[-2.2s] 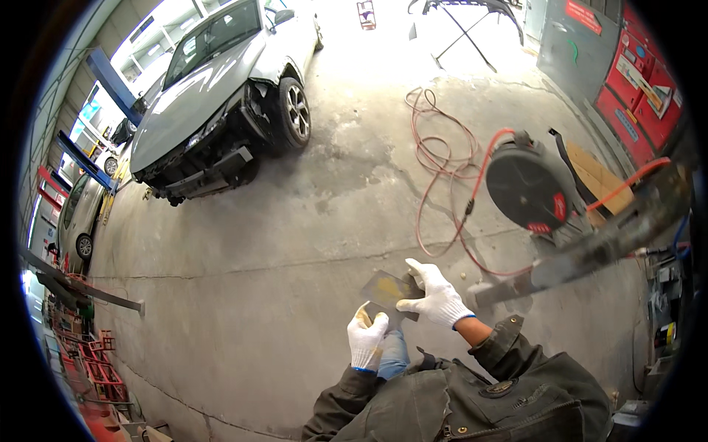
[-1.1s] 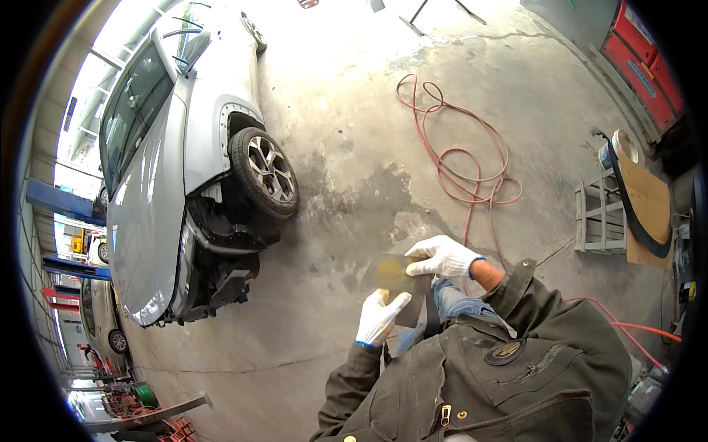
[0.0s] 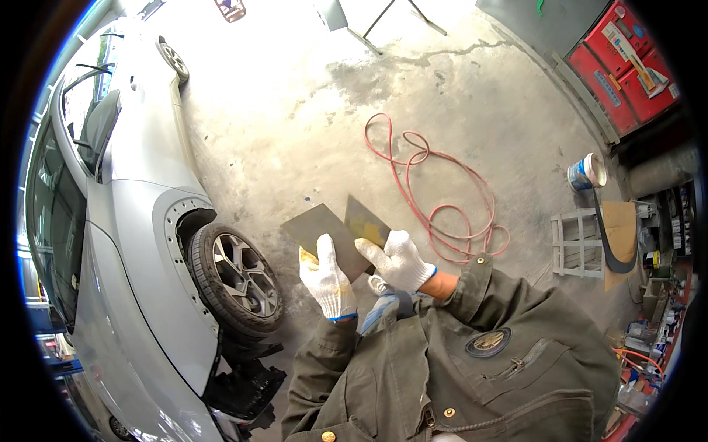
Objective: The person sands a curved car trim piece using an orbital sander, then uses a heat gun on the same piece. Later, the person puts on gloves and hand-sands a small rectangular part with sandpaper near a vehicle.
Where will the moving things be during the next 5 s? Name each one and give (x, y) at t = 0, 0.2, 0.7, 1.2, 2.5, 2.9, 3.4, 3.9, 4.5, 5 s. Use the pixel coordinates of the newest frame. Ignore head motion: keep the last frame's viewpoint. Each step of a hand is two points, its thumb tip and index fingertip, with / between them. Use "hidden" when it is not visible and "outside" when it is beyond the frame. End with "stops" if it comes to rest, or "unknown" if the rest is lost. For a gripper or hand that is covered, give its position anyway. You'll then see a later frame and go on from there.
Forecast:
yellow-stained metal putty scraper: (367, 227) (336, 211) (296, 111) (277, 59) (225, 2) outside outside outside outside outside
plain dark metal putty scraper: (326, 241) (299, 206) (266, 106) (265, 70) outside outside outside outside outside outside
left hand: (322, 240)/(322, 233) (297, 201)/(297, 197) (268, 109)/(271, 110) (261, 70)/(265, 70) (225, 5)/(217, 5) outside/(230, 1) outside outside outside outside
right hand: (364, 247)/(368, 242) (334, 229)/(348, 230) (293, 108)/(286, 103) (276, 54)/(281, 63) outside outside outside outside outside outside

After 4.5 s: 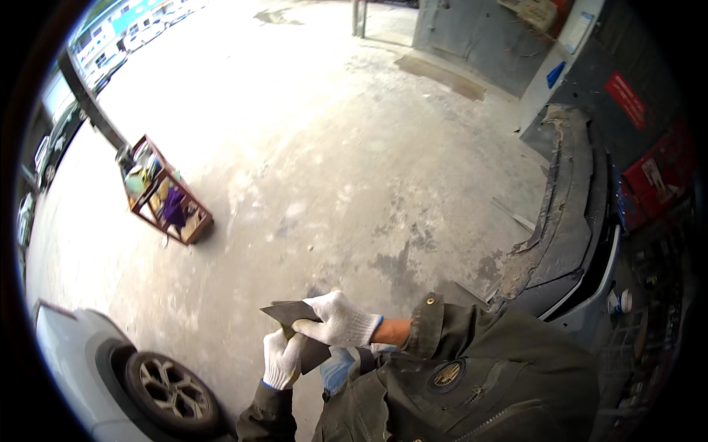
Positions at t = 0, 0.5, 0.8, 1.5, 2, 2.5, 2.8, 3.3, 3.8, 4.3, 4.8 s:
yellow-stained metal putty scraper: (290, 326) (209, 228) (206, 222) (209, 127) (218, 101) (210, 96) (205, 113) (215, 110) (188, 106) (192, 107) (195, 100)
plain dark metal putty scraper: (299, 313) (226, 218) (200, 197) (223, 119) (234, 91) (225, 91) (210, 89) (218, 97) (209, 105) (204, 108) (210, 98)
left hand: (300, 330)/(307, 328) (220, 235)/(222, 232) (208, 223)/(212, 224) (215, 128)/(215, 127) (221, 104)/(223, 105) (214, 97)/(215, 97) (211, 107)/(213, 108) (209, 102)/(212, 102) (197, 107)/(199, 109) (198, 113)/(199, 116) (198, 104)/(198, 106)
right hand: (300, 324)/(303, 316) (223, 222)/(228, 218) (200, 205)/(203, 202) (219, 121)/(226, 126) (227, 94)/(232, 100) (220, 94)/(225, 100) (211, 92)/(212, 91) (215, 100)/(215, 99) (207, 102)/(213, 106) (201, 105)/(205, 107) (206, 99)/(207, 100)

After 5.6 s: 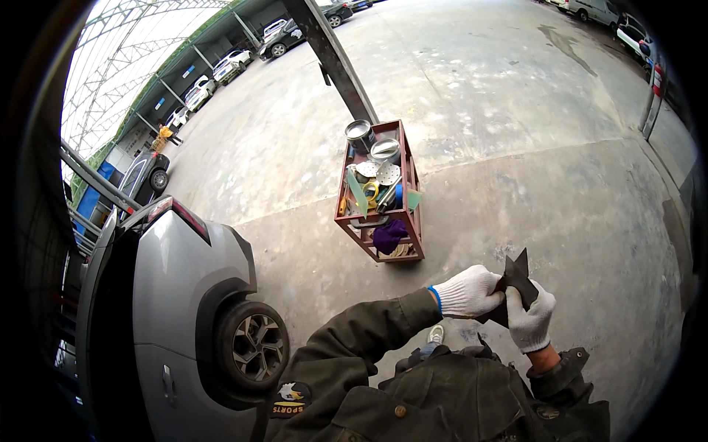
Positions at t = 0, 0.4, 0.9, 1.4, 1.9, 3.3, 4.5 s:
yellow-stained metal putty scraper: (511, 285) (521, 283) (487, 320) (496, 299) (483, 304) (516, 283) (474, 317)
plain dark metal putty scraper: (522, 287) (541, 276) (513, 283) (527, 270) (517, 270) (523, 265) (502, 282)
left hand: (499, 297)/(498, 290) (518, 284)/(520, 264) (504, 310)/(501, 305) (496, 309)/(507, 286) (479, 317)/(492, 276) (504, 271)/(507, 253) (489, 291)/(489, 287)
right hand: (514, 288)/(514, 282) (532, 278)/(533, 275) (516, 284)/(518, 281) (524, 272)/(528, 268) (518, 272)/(523, 264) (523, 260)/(511, 258) (502, 277)/(503, 291)

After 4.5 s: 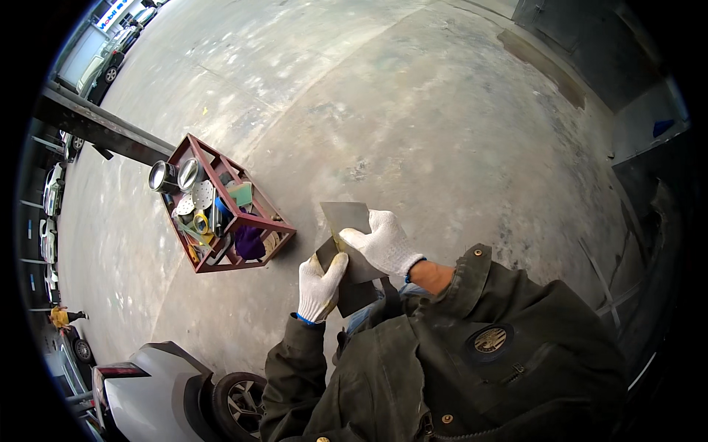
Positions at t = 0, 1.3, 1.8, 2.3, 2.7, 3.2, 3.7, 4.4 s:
yellow-stained metal putty scraper: (350, 285) (340, 250) (353, 242) (277, 213) (282, 172) (262, 126) (198, 149) (171, 194)
plain dark metal putty scraper: (350, 232) (351, 237) (351, 227) (346, 252) (333, 216) (273, 108) (228, 135) (182, 158)
left hand: (342, 252)/(342, 245) (316, 216)/(319, 218) (350, 235)/(345, 228) (269, 197)/(282, 199) (267, 156)/(274, 159) (251, 115)/(267, 119) (195, 154)/(199, 157) (169, 199)/(174, 199)
right hand: (345, 229)/(359, 237) (354, 237)/(361, 234) (356, 226)/(357, 214) (332, 225)/(332, 236) (326, 194)/(322, 201) (266, 101)/(268, 107) (219, 132)/(231, 131) (175, 151)/(179, 155)

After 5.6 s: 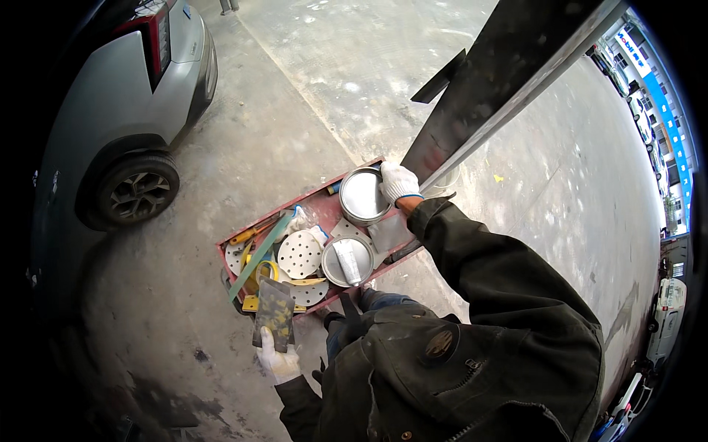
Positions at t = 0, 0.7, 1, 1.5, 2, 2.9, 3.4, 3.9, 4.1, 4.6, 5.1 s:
yellow-stained metal putty scraper: (274, 314) (267, 328) (271, 320) (310, 300) (322, 293) (314, 300) (319, 306) (305, 296) (306, 297) (272, 304) (316, 321)
plain dark metal putty scraper: hidden hidden hidden (381, 240) (330, 262) (323, 274) (336, 268) (343, 268) (342, 270) (332, 276) (326, 279)
round silver can lid: (365, 193) (344, 217) (346, 264) (351, 247) stops
left hand: (262, 330)/(262, 318) (257, 342)/(256, 332) (260, 334)/(261, 323) (293, 314)/(299, 300) (306, 298)/(315, 288) (301, 308)/(305, 294) (302, 307)/(310, 291) (280, 300)/(286, 293) (277, 302)/(283, 293) (248, 308)/(263, 288) (287, 323)/(300, 300)
right hand: (384, 176)/(387, 172) (369, 212)/(375, 218) (367, 259)/(375, 267) (378, 250)/(384, 257) (341, 257)/(342, 265) (379, 255)/(374, 246) (351, 260)/(346, 261) (355, 254)/(349, 257) (350, 259)/(345, 260) (352, 250)/(347, 263) (345, 268)/(340, 271)

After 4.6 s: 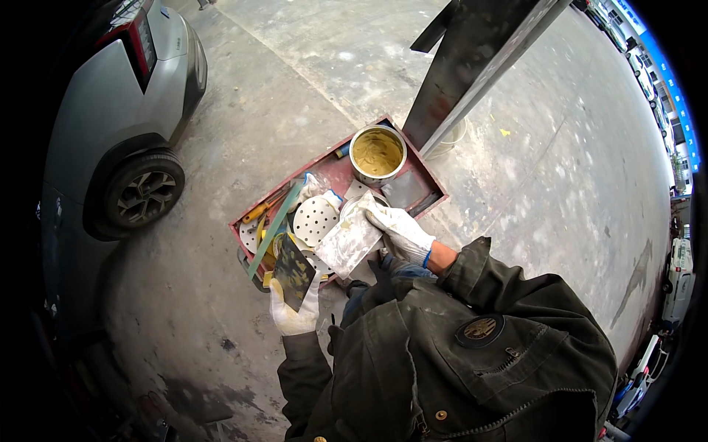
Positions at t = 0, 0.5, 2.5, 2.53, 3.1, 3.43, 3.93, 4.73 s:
yellow-stained metal putty scraper: (293, 273) (339, 283) (368, 289) (370, 297) (384, 354) (352, 404) (329, 433) (311, 427)
plain dark metal putty scraper: (351, 236) (345, 238) (390, 269) (389, 275) (374, 317) (338, 385) (309, 423) (292, 413)
left hand: (269, 281)/(282, 259) (311, 289)/(321, 265) (357, 280)/(336, 249) (365, 281)/(349, 251) (360, 343)/(347, 330) (329, 388)/(309, 375) (303, 419)/(289, 406) (285, 412)/(271, 398)
right hand: (368, 207)/(365, 221) (364, 224)/(359, 228) (393, 275)/(391, 255) (397, 280)/(394, 260) (375, 325)/(375, 302) (338, 392)/(331, 372) (303, 427)/(296, 410) (284, 418)/(282, 400)

